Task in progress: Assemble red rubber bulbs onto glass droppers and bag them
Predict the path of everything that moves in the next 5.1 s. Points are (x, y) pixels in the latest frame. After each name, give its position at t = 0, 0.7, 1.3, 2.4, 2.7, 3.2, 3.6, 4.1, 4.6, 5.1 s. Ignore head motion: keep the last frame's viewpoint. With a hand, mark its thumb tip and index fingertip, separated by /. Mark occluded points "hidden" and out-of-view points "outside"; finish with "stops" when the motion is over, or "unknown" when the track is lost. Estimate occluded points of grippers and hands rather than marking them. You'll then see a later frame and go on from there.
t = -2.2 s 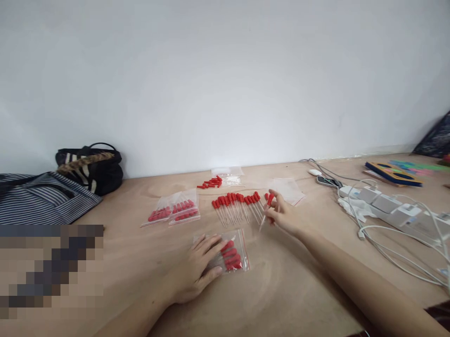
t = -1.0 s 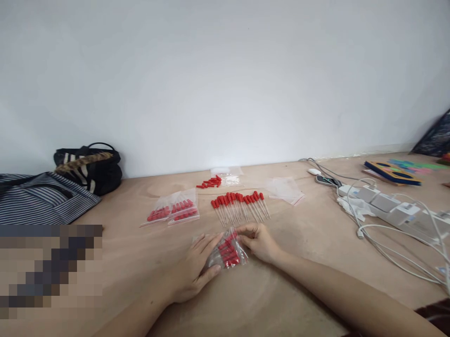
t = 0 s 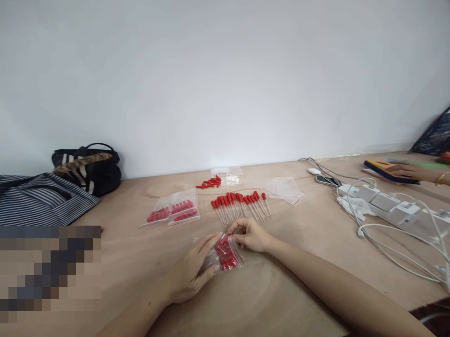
clear zip bag: (224, 254) (217, 262) (215, 261) (207, 234) stops
right hand: (227, 240)/(229, 238) (232, 246)/(225, 244) (225, 254)/(233, 247) (229, 242)/(230, 243) (228, 240)/(231, 243) (230, 241)/(235, 244) (229, 241)/(230, 243) (224, 244)/(225, 246) (216, 249)/(220, 252) (224, 244)/(225, 247)

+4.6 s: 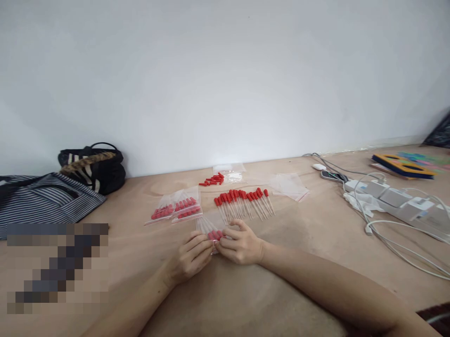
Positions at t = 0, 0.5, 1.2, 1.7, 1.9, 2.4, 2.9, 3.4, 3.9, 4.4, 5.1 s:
clear zip bag: (212, 230) (211, 232) (207, 246) (179, 214) (170, 203) (170, 204) (163, 208) stops
clear zip bag: (290, 187) (290, 187) (290, 187) (290, 187) (290, 187) (287, 185) (288, 188) (226, 255) (234, 258) (225, 256) (223, 249)
left hand: (211, 250)/(216, 252) (203, 253)/(208, 255) (194, 246)/(204, 236) (164, 215)/(177, 206) (165, 200)/(170, 196) (171, 218)/(184, 209) (213, 237)/(221, 226) (213, 252)/(224, 244) (226, 265)/(230, 244) (240, 283)/(235, 232) (235, 276)/(231, 228)
right hand: (219, 246)/(223, 249) (227, 241)/(228, 244) (232, 241)/(231, 244) (251, 233)/(247, 227) (267, 204)/(265, 204) (286, 194)/(289, 196) (282, 190)/(282, 194) (234, 288)/(231, 282) (252, 244)/(253, 243) (252, 262)/(247, 261) (253, 296)/(228, 255)

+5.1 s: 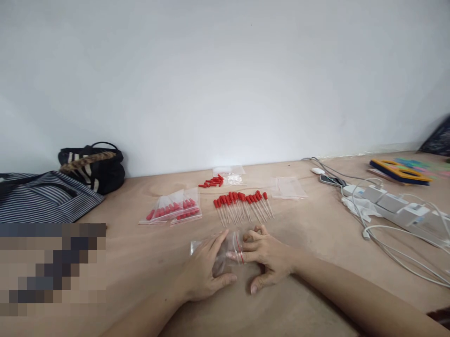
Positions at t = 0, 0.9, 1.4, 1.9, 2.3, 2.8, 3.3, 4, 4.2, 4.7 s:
glass dropper with red bulb: (268, 204) (269, 203) (260, 221) (234, 249) (231, 252) (226, 259) (224, 247) (225, 245) stops
glass dropper with red bulb: hidden hidden hidden hidden hidden hidden (259, 204) (259, 204) (261, 202) (265, 219)
glass dropper with red bulb: hidden hidden hidden (263, 203) (263, 203) (263, 203) (263, 203) (262, 201) (262, 195) (272, 202)
left hand: (233, 279)/(229, 231) (233, 275)/(230, 232) (233, 273)/(230, 230) (232, 274)/(230, 231) (234, 279)/(232, 231) (238, 276)/(235, 234) (211, 260)/(219, 238) stops
right hand: (251, 300)/(227, 258) (263, 195)/(265, 188) (264, 212)/(265, 208) (245, 241)/(240, 240) (240, 249)/(239, 248) (234, 256)/(232, 252) (240, 250)/(239, 246) (259, 203)/(260, 198) (260, 197)/(263, 190) (262, 215)/(269, 200)

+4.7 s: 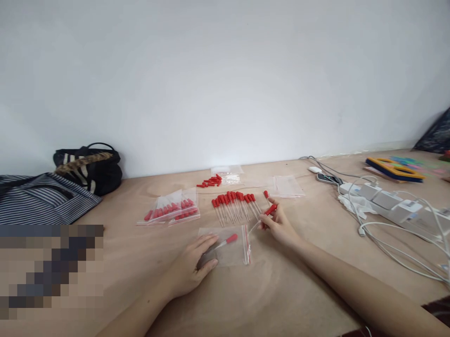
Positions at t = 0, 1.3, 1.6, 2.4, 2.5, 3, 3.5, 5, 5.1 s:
glass dropper with red bulb: (262, 218) (222, 244) (224, 245) (223, 245) (223, 245) hidden hidden hidden hidden
glass dropper with red bulb: (269, 199) (269, 199) (271, 201) (257, 223) (252, 227) (226, 251) (220, 250) hidden hidden
glass dropper with red bulb: hidden (257, 206) (257, 206) (257, 206) (257, 206) (257, 206) (257, 206) (242, 240) (240, 244)
right hand: (260, 214)/(266, 200) (248, 227)/(247, 227) (267, 195)/(267, 189) (258, 216)/(262, 214) (254, 222)/(259, 219) (242, 247)/(240, 249) (242, 234)/(245, 234) (250, 235)/(251, 232) (248, 243)/(248, 240)

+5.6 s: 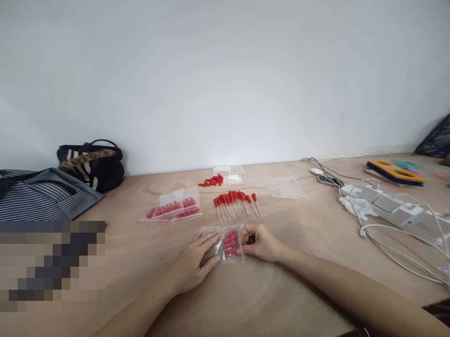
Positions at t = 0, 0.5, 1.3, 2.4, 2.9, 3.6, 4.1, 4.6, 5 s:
clear zip bag: (224, 243) (226, 243) (225, 243) (223, 242) (223, 241) (224, 243) (219, 250) (210, 243) (212, 242)
glass dropper with red bulb: (257, 205) (258, 204) (255, 229) (226, 252) hidden hidden hidden hidden hidden
left hand: (218, 258)/(224, 236) (217, 256)/(221, 233) (217, 256)/(222, 234) (218, 258)/(221, 234) (216, 258)/(219, 235) (218, 261)/(227, 242) (196, 252)/(215, 250) (204, 288)/(213, 271) (197, 269)/(212, 270)
right hand: (236, 252)/(242, 248) (252, 198)/(255, 197) (261, 213)/(265, 214) (239, 252)/(238, 248) (236, 251)/(242, 248) (246, 231)/(243, 230) (238, 251)/(229, 246) (233, 251)/(232, 250) (232, 251)/(233, 250)

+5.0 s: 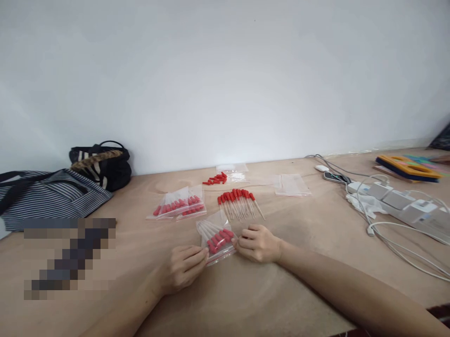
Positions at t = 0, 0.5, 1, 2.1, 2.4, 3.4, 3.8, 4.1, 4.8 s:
clear zip bag: (216, 238) (215, 234) (214, 233) (214, 232) (214, 233) (274, 184) (274, 190) stops
clear zip bag: (292, 185) (292, 185) (292, 185) (292, 185) (292, 185) (292, 185) (292, 185) (292, 182) (223, 224)
left hand: (202, 264)/(217, 265) (208, 258)/(216, 259) (213, 253)/(218, 254) (204, 252)/(206, 254) (203, 255)/(204, 259) (207, 241)/(211, 243) (216, 235)/(218, 240) (216, 236)/(217, 241) (196, 236)/(200, 224)
right hand: (235, 247)/(237, 246) (231, 247)/(236, 249) (224, 251)/(227, 252) (231, 244)/(231, 244) (233, 240)/(235, 242) (281, 191)/(273, 184) (285, 189)/(281, 189) (278, 181)/(283, 184) (247, 238)/(243, 241)

